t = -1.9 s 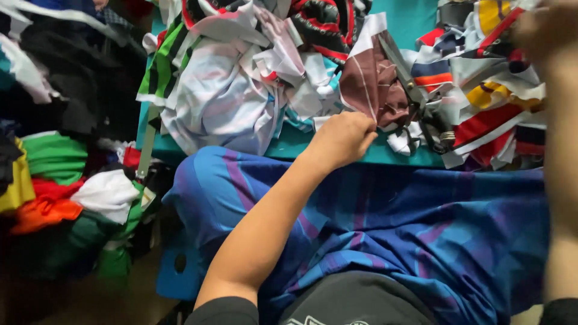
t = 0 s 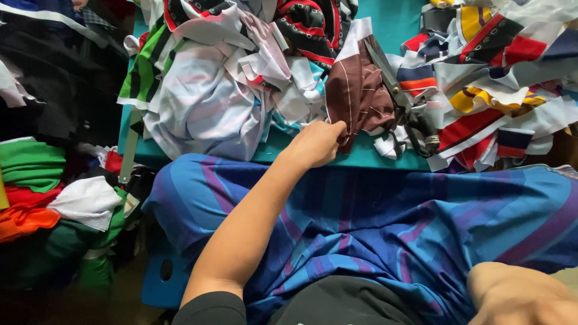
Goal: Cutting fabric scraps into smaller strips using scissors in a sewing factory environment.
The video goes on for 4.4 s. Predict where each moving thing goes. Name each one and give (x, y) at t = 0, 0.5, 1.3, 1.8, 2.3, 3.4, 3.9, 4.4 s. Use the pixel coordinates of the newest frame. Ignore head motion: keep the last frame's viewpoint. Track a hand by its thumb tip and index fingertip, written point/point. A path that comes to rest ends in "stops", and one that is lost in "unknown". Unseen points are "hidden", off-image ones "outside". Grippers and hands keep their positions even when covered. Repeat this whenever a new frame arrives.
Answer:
maroon fabric scrap with white lines and edges: (358, 90) (356, 91) (352, 94) (353, 87) (353, 89) (350, 84) (358, 89) (346, 79)
left hand: (333, 144)/(339, 137) (332, 143)/(340, 139) (321, 145)/(336, 149) (337, 116)/(352, 117) (343, 130)/(352, 135) (388, 150)/(391, 145) (353, 114)/(353, 102) (396, 165)/(404, 102)

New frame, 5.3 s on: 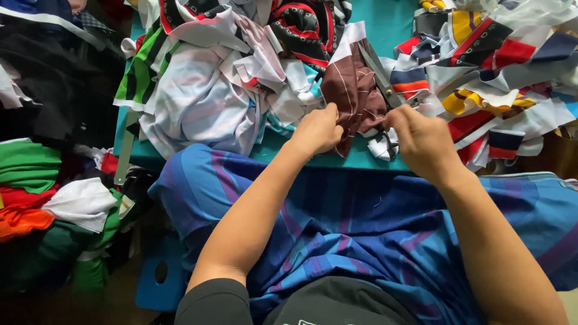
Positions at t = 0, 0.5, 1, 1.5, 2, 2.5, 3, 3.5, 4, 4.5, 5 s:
maroon fabric scrap with white lines and edges: (352, 94) (357, 94) (353, 96) (357, 104) (357, 103) (358, 104) (354, 103) (349, 108) stops
large black scissors with cloth-wrapped handle: (389, 94) (389, 94) (389, 94) (389, 94) (389, 94) (389, 94) (389, 94) (389, 94) (389, 89) (349, 93) (292, 105)
left hand: (340, 130)/(333, 121) (363, 124)/(380, 107) (325, 91)/(348, 84) (328, 106)/(346, 78) (328, 131)/(347, 124) (328, 132)/(347, 124) (326, 130)/(348, 120) (332, 107)/(329, 92) (344, 107)/(327, 123) (330, 71)/(348, 69) (275, 70)/(294, 84)
right hand: (387, 117)/(389, 128) (358, 139)/(369, 129) (389, 127)/(382, 107) (442, 116)/(448, 98) (436, 116)/(439, 96) (444, 112)/(427, 119) (435, 144)/(441, 111) (401, 128)/(419, 116) (402, 125)/(414, 110) (369, 136)/(369, 115) (323, 154)/(332, 128)

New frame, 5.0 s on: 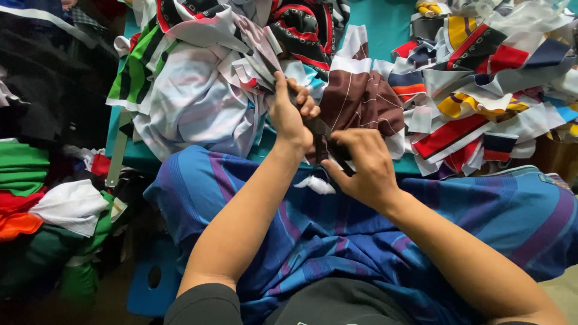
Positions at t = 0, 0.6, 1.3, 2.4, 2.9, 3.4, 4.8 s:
maroon fabric scrap with white lines and edges: (359, 107) (359, 107) (359, 108) (362, 106) (355, 102) (346, 106) (342, 108)
large black scissors with cloth-wrapped handle: (303, 108) (307, 114) (400, 76) (434, 46) (409, 58) (361, 76) (361, 79)
left hand: (277, 72)/(296, 86) (286, 77)/(300, 93) (332, 128)/(319, 116) (358, 133)/(372, 132) (322, 86)/(343, 77) (342, 99)/(354, 91) (345, 94)/(358, 75)
right hand: (325, 156)/(335, 131) (322, 179)/(328, 126) (372, 122)/(399, 105) (392, 92)/(426, 73) (376, 108)/(404, 87) (352, 125)/(366, 99) (346, 126)/(360, 97)

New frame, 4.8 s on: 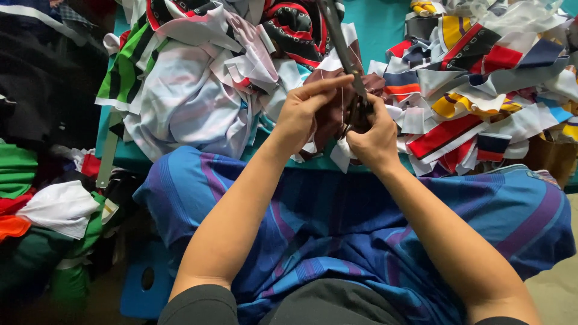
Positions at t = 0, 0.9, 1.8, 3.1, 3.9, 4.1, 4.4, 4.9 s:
maroon fabric scrap with white lines and edges: (334, 108) (339, 103) (347, 103) (332, 95) (343, 88) stops
large black scissors with cloth-wrapped handle: (355, 78) (367, 78) (403, 65) (387, 70) (400, 61) (401, 59) (402, 62) (404, 64)
left hand: (338, 93)/(351, 74) (321, 97)/(343, 89) (359, 117)/(367, 106) (326, 84)/(296, 39) (336, 106)/(350, 92) (349, 110)/(354, 94) (332, 86)/(339, 97) (340, 112)/(349, 124)
right hand: (340, 125)/(355, 96) (338, 123)/(355, 108) (368, 107)/(379, 90) (357, 102)/(368, 101) (360, 111)/(382, 88) (362, 110)/(383, 87) stops

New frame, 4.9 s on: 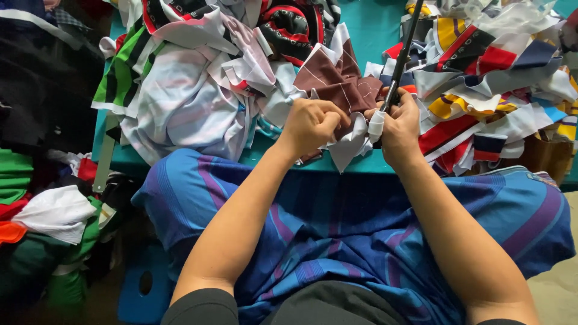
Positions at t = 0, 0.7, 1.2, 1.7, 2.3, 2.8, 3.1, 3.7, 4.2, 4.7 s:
maroon fabric scrap with white lines and edges: (340, 92) (338, 98) (342, 97) (343, 96) (342, 98) (334, 103) (364, 129) (329, 70) (346, 86) (358, 90)
large black scissors with cloth-wrapped handle: (399, 67) (408, 64) (398, 63) (398, 62) (391, 65) (380, 80) (392, 69) (461, 29) (399, 65) (411, 71)
left hand: (337, 115)/(346, 127) (325, 100)/(309, 116) (338, 103)/(330, 114) (345, 105)/(319, 74) (336, 102)/(350, 91) (332, 109)/(340, 79) (358, 181)/(386, 188) (273, 76)/(268, 35) (364, 143)/(372, 97) (370, 137)/(367, 86)
right hand: (362, 111)/(381, 88) (369, 109)/(388, 87) (364, 117)/(381, 90) (366, 117)/(383, 90) (363, 112)/(378, 91) (363, 117)/(378, 107) (366, 107)/(369, 105) (406, 46)/(446, 20) (383, 97)/(384, 102) (366, 120)/(390, 102)

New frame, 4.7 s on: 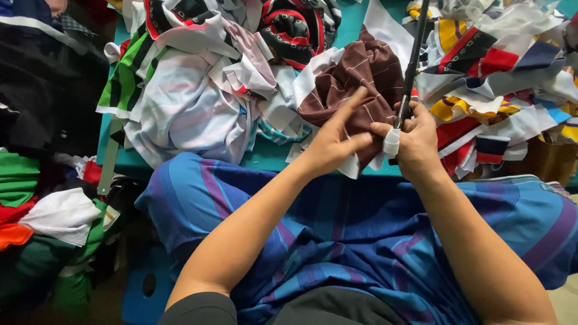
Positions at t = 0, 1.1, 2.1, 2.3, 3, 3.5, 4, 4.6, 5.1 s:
maroon fabric scrap with white lines and edges: (358, 92) (348, 84) (351, 91) (350, 96) (345, 95) (345, 92) (339, 93) (343, 90) (347, 93)
large black scissors with cloth-wrapped handle: (411, 72) (399, 70) (388, 69) (395, 69) (396, 70) (382, 75) (376, 124) (369, 149) (371, 146)
right hand: (367, 122)/(390, 104) (360, 133)/(379, 105) (353, 123)/(376, 95) (360, 120)/(384, 93) (362, 117)/(385, 93) (353, 127)/(376, 96) (421, 176)/(370, 143) (422, 192)/(381, 159) (412, 187)/(375, 156)

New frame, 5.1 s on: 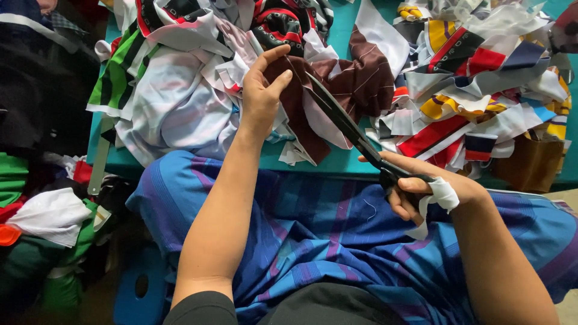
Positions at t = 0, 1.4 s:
large black scissors with cloth-wrapped handle: (362, 144) (340, 136)
left hand: (291, 73)/(290, 49) (313, 94)/(298, 45)
right hand: (402, 184)/(366, 154) (361, 182)/(334, 146)

